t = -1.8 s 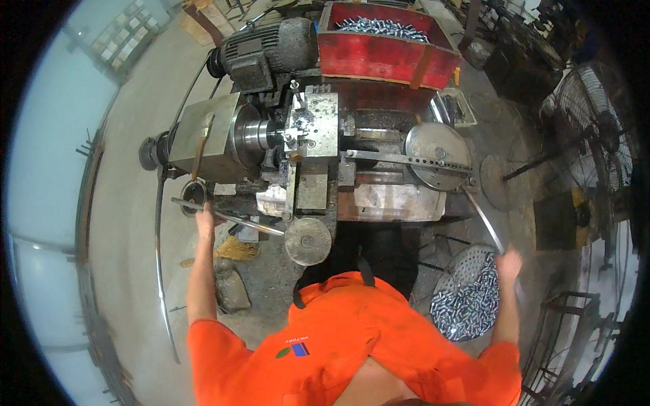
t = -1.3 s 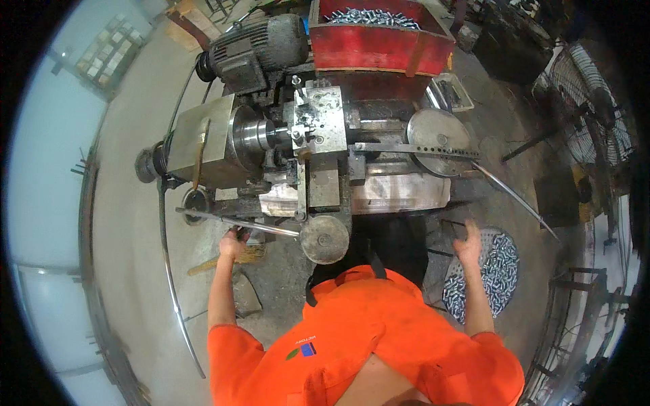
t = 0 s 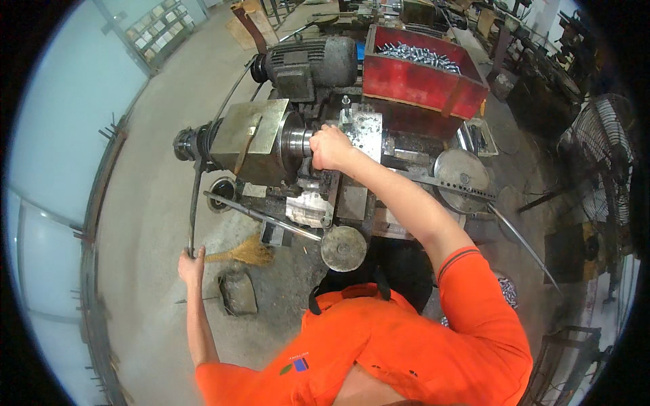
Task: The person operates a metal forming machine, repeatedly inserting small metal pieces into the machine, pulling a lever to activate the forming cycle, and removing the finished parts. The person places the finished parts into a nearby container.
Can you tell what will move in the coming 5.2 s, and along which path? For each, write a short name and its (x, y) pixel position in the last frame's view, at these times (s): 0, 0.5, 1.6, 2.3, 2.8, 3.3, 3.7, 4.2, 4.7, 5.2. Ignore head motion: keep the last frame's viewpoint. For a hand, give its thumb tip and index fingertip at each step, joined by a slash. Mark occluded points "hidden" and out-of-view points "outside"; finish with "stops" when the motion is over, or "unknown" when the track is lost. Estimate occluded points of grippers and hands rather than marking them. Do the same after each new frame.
long steel chuck clamping lever: (191, 249) (200, 236) (183, 237) (194, 234) (203, 265) (203, 265) (203, 265) (203, 265) (206, 268) (167, 250)
small metal piece: hidden hidden hidden (472, 295) (390, 236) (375, 224) (351, 210) (330, 141) (335, 140) (335, 140)
left hand: (204, 247)/(190, 250) (211, 235)/(211, 235) (196, 241)/(191, 230) (201, 239)/(192, 228) (385, 225)/(393, 237) (371, 218)/(365, 231) (339, 201)/(340, 219) (192, 259)/(188, 251) (213, 282)/(208, 280) (165, 260)/(164, 259)
right hand: (320, 159)/(323, 152) (390, 111)/(379, 82) (475, 293)/(481, 295) (471, 298)/(471, 298) (401, 263)/(390, 249) (378, 253)/(370, 237) (354, 233)/(347, 222) (330, 155)/(331, 150) (332, 156)/(327, 150) (333, 159)/(325, 150)

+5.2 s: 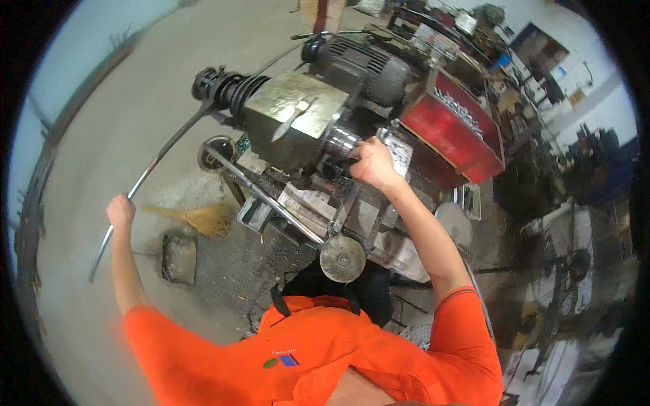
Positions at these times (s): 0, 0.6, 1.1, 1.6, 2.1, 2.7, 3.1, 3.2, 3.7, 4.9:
steel feed lever on large disc: (479, 299) (486, 306) (456, 319) (424, 318) (461, 313) (482, 300) stops
long steel chuck clamping lever: (134, 191) (149, 194) (149, 194) (149, 194) (149, 194) (149, 194) (149, 194) (149, 194) (149, 194) (169, 173)
small metal piece: (357, 150) (345, 150) (345, 150) (345, 150) (345, 150) (345, 150) (345, 150) (345, 150) (335, 143) hidden
left hand: (126, 200)/(125, 198) (231, 209)/(231, 203) (227, 164)/(228, 174) (230, 164)/(233, 170) (232, 165)/(233, 177) (244, 211)/(230, 207) (244, 216)/(235, 210) (243, 218)/(235, 211) (144, 190)/(138, 193) (174, 184)/(171, 183)
right hand: (356, 168)/(350, 157) (460, 276)/(466, 261) (451, 330)/(458, 328) (408, 339)/(412, 334) (457, 325)/(466, 322) (424, 318)/(437, 310) (435, 300)/(441, 290) (442, 279)/(448, 269) (343, 164)/(344, 157) (415, 331)/(420, 330)

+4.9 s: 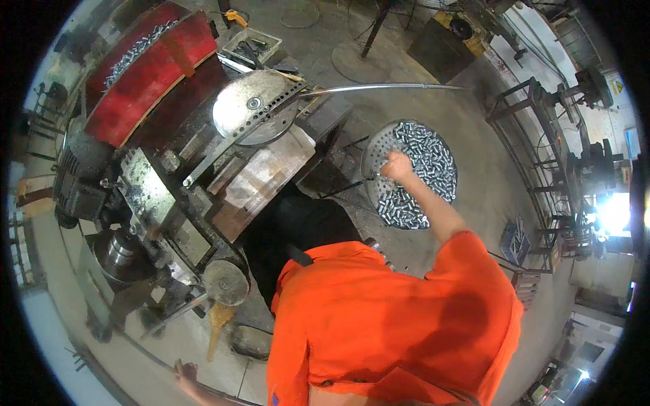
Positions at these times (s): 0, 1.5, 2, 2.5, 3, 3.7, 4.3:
long steel chuck clamping lever: (168, 365) hidden (189, 401) stops
small metal piece: hidden hidden (215, 249) (215, 249) (211, 247) (220, 244) (220, 271)
left hand: (176, 362)/(177, 361) (183, 367)/(170, 367) (206, 301)/(207, 295) (238, 311)/(238, 308) (214, 315)/(212, 309) (210, 317)/(207, 312) (221, 284)/(231, 282)
right hand: (381, 168)/(384, 160) (370, 141)/(368, 136) (307, 210)/(294, 207) (304, 215)/(291, 213) (233, 243)/(226, 243) (245, 241)/(232, 243) (246, 281)/(232, 283)

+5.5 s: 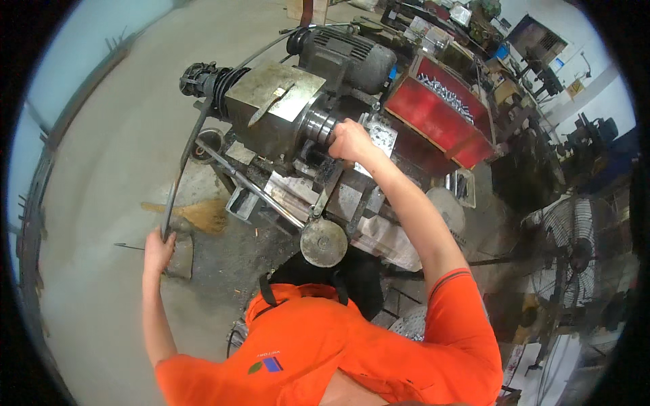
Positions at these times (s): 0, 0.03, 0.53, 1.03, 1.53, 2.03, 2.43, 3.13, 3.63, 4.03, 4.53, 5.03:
steel feed lever on large disc: (479, 289) (479, 289) (479, 289) (479, 289) (477, 295) (428, 310) (420, 305) (475, 294) stops
long steel chuck clamping lever: (169, 211) (167, 212) (133, 186) (149, 188) (149, 188) (149, 188) (149, 188) (149, 188) (149, 188) (149, 188) (149, 188) (173, 188)
left hand: (170, 236)/(163, 231) (171, 236)/(163, 232) (122, 207)/(121, 206) (212, 200)/(205, 194) (222, 195)/(219, 186) (221, 156)/(221, 159) (223, 157)/(224, 160) (223, 157)/(224, 164) (244, 204)/(230, 208) (236, 210)/(228, 204) (153, 163)/(149, 161) (175, 210)/(163, 216)
right hand: (337, 148)/(335, 144) (336, 147)/(335, 143) (339, 150)/(340, 146) (408, 200)/(408, 182) (474, 298)/(482, 290) (415, 334)/(417, 331) (397, 334)/(400, 328) (469, 299)/(485, 294) (398, 309)/(405, 299) (420, 282)/(424, 271) (332, 151)/(334, 142) (346, 145)/(350, 138)

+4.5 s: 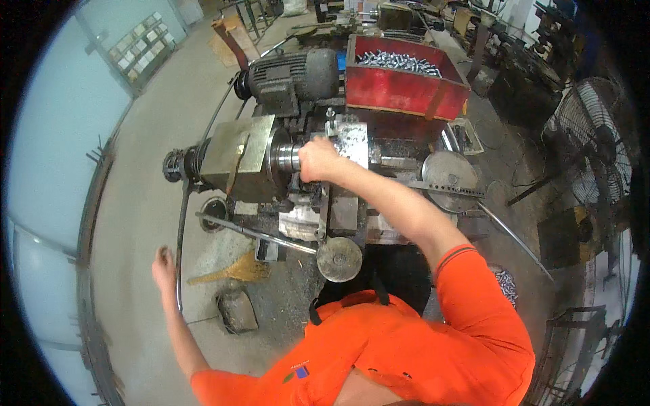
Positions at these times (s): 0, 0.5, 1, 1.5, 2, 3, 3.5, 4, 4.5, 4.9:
long steel chuck clamping lever: (179, 266) (196, 266) (222, 259) (222, 259) (222, 259) (222, 259) (222, 259) (222, 259) (201, 288) (193, 288)
small metal piece: hidden hidden hidden (487, 286) (489, 273) (376, 227) (351, 217) (323, 176) (315, 151) (328, 150)
left hand: (172, 253)/(169, 252) (209, 282)/(202, 290) (258, 231)/(252, 221) (273, 218)/(269, 219) (279, 222)/(274, 221) (368, 236)/(361, 243) (334, 224)/(334, 234) (276, 218)/(275, 209) (210, 302)/(204, 304) (191, 304)/(186, 304)
right hand: (310, 174)/(309, 164) (319, 162)/(321, 153) (389, 190)/(382, 169) (478, 293)/(483, 290) (484, 278)/(490, 276) (380, 252)/(372, 243) (355, 245)/(340, 235) (328, 199)/(325, 190) (310, 165)/(308, 159) (315, 163)/(316, 160)

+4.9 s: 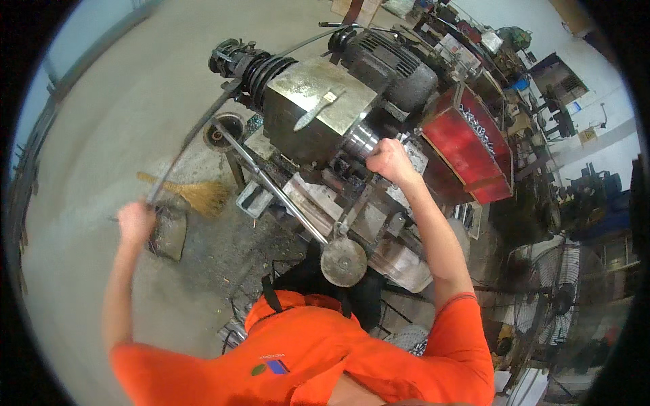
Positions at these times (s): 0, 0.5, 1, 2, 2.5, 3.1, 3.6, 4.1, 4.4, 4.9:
steel feed lever on large disc: (466, 321) (466, 321) (469, 324) (418, 322) (450, 333) (474, 321) stops
long steel chuck clamping lever: (157, 191) (141, 157) (157, 168) (157, 168) (157, 168) (157, 168) (157, 168) (157, 168) (179, 178) (191, 195)
small metal piece: (375, 150) (376, 150) (358, 146) (358, 146) (358, 146) (358, 146) (358, 146) (358, 143) (353, 138) hidden
left hand: (144, 207)/(139, 204) (154, 153)/(149, 145) (230, 190)/(232, 181) (241, 145)/(239, 142) (241, 147)/(239, 148) (246, 191)/(234, 184) (243, 200)/(236, 189) (171, 142)/(167, 136) (178, 183)/(164, 188) (260, 195)/(249, 187)
right hand: (374, 158)/(374, 156) (390, 176)/(388, 163) (455, 294)/(463, 283) (384, 345)/(385, 340) (436, 340)/(446, 336) (396, 325)/(410, 317) (415, 300)/(420, 290) (369, 163)/(369, 155) (362, 159)/(365, 152) (390, 226)/(391, 216)

